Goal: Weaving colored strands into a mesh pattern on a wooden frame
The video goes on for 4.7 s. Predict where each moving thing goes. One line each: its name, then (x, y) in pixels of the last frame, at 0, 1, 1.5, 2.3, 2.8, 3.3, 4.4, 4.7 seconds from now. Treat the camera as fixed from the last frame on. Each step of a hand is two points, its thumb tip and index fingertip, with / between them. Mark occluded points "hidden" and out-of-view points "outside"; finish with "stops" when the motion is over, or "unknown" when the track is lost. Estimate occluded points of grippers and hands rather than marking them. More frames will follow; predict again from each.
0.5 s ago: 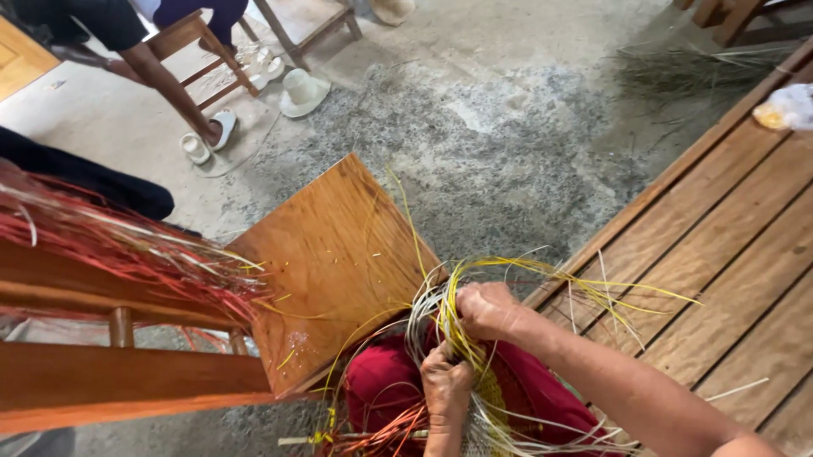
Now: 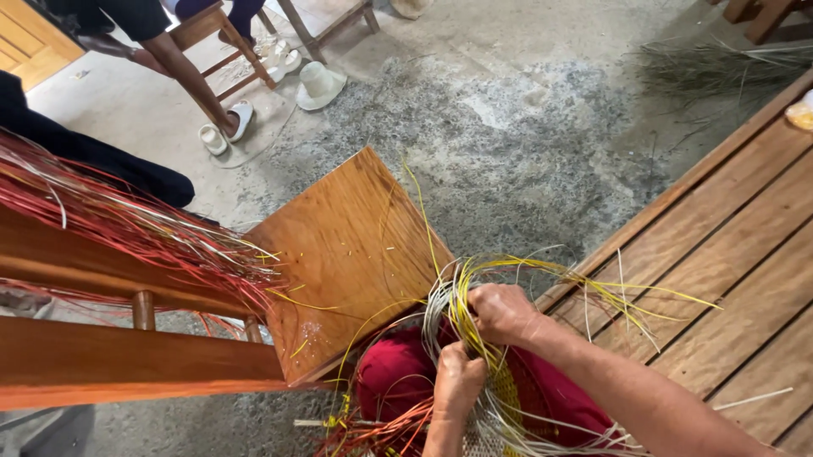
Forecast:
bunch of yellow strands: (521, 264) (567, 288) (580, 298) (583, 298) (586, 305) (606, 286) (538, 264) (537, 264)
left hand: (480, 360)/(491, 341) (481, 356)/(491, 351) (485, 353)/(483, 353) (488, 361)/(488, 342) (498, 348)/(490, 352) (492, 347)/(496, 346) (493, 348)/(487, 353) (488, 349)/(481, 361)
right hand: (462, 319)/(478, 313) (513, 338)/(498, 327) (497, 339)/(490, 337) (485, 332)/(498, 336) (463, 289)/(467, 297) (533, 247)/(502, 243) (514, 350)/(504, 348) (501, 333)/(490, 335)

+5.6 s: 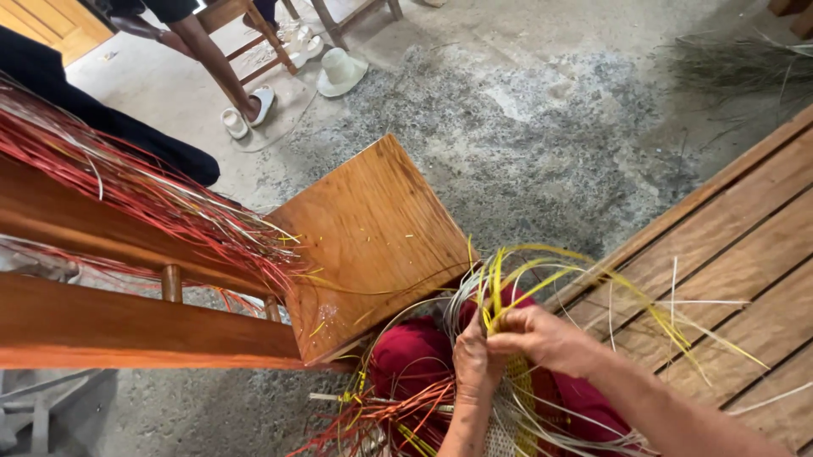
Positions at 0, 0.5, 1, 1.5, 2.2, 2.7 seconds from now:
woven mesh with loose strands: (506, 421) (507, 415) (508, 409) (511, 413) (498, 397) (492, 403)
bunch of yellow strands: (553, 256) (628, 215) (632, 385) (605, 404) (585, 424) (580, 413)
bunch of white and yellow strands: (467, 292) (477, 287) (476, 286) (480, 289) (408, 263) (428, 261)
left hand: (513, 331)/(492, 305) (514, 328)/(505, 314) (503, 316)/(500, 315) (509, 318)/(508, 311) (356, 206)/(349, 203) (331, 289)/(339, 295)
right hand: (490, 343)/(491, 349) (755, 196)/(745, 196) (742, 365)/(759, 361) (519, 325)/(518, 317) (526, 339)/(520, 328) (527, 338)/(520, 327)

